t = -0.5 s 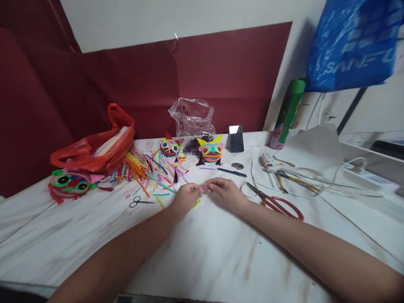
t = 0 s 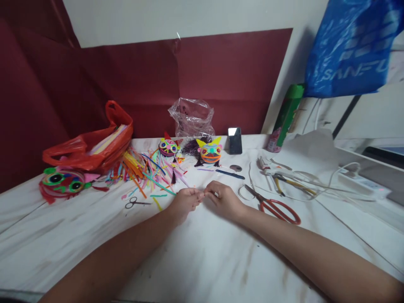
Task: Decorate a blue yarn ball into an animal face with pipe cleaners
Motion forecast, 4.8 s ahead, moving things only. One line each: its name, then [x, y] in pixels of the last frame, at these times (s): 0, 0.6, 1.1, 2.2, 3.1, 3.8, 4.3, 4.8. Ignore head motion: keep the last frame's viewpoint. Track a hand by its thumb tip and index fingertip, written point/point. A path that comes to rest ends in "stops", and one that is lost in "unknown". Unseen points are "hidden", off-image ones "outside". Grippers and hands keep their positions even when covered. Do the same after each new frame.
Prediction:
long pink craft strip: [202, 194] [200, 197] [189, 209] [199, 198] [201, 196] [166, 209] [160, 213] [167, 200]
left hand: [207, 195]/[201, 199] [205, 192]/[201, 197] [205, 195]/[199, 197] [203, 200]/[200, 203] [201, 198]/[202, 202] [199, 194]/[200, 198] [198, 196]/[201, 200] [195, 199]/[198, 203]

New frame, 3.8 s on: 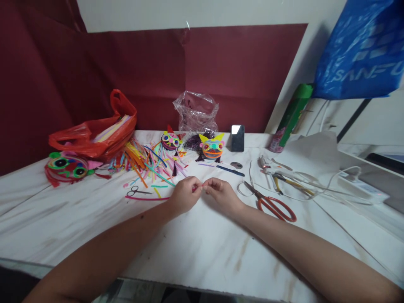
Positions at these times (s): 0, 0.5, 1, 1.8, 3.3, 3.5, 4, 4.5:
long pink craft strip: [165, 199] [160, 202] [167, 191] [166, 191] [156, 202] [155, 203] [151, 204] [150, 204]
left hand: [198, 187]/[199, 190] [197, 188]/[200, 192] [195, 191]/[197, 196] [196, 188]/[199, 193] [206, 190]/[201, 194] stops

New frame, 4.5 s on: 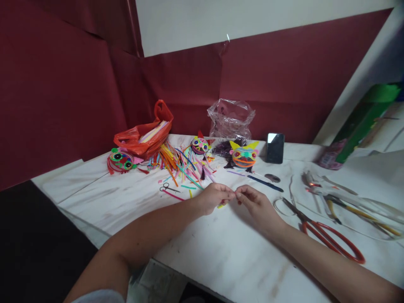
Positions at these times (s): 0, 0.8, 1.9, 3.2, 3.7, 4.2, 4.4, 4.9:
long pink craft strip: [182, 199] [175, 201] [183, 202] [183, 202] [197, 191] [195, 197] [190, 201] [195, 199]
left hand: [238, 196]/[232, 198] [237, 197]/[231, 199] [231, 196]/[230, 199] [231, 195]/[231, 198] [232, 193]/[234, 195] [227, 197]/[230, 203] [230, 193]/[231, 197] [232, 196]/[232, 200]

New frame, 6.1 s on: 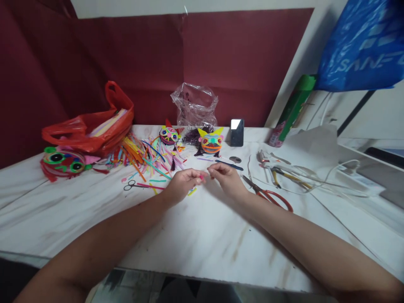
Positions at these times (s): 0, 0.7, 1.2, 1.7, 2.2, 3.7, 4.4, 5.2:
long pink craft strip: [162, 189] [167, 189] [167, 187] [166, 189] [168, 188] [170, 186] [169, 182] [171, 180]
left hand: [203, 180]/[204, 181] [198, 184]/[199, 188] [197, 183]/[198, 188] [199, 181]/[198, 185] [199, 181]/[198, 184] [199, 183]/[200, 187] [198, 182]/[198, 188] [197, 185]/[197, 191]
right hand: [208, 170]/[209, 173] [204, 184]/[204, 188] [203, 183]/[204, 187] [202, 181]/[204, 184] [202, 180]/[204, 182] [204, 184]/[206, 187] [205, 185]/[204, 188] [205, 187]/[203, 191]

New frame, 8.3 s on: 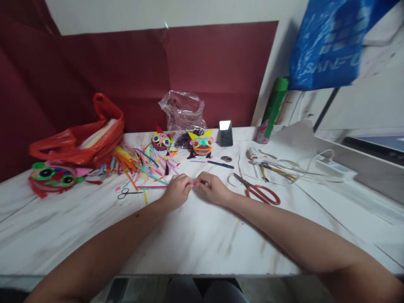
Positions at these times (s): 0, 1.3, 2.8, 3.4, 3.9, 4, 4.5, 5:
right hand: [198, 184]/[197, 188] [197, 184]/[196, 188] [196, 187]/[197, 190] [197, 188]/[196, 192] [194, 184]/[195, 188] [193, 184]/[194, 186] [200, 170]/[203, 171] [195, 148]/[205, 138]

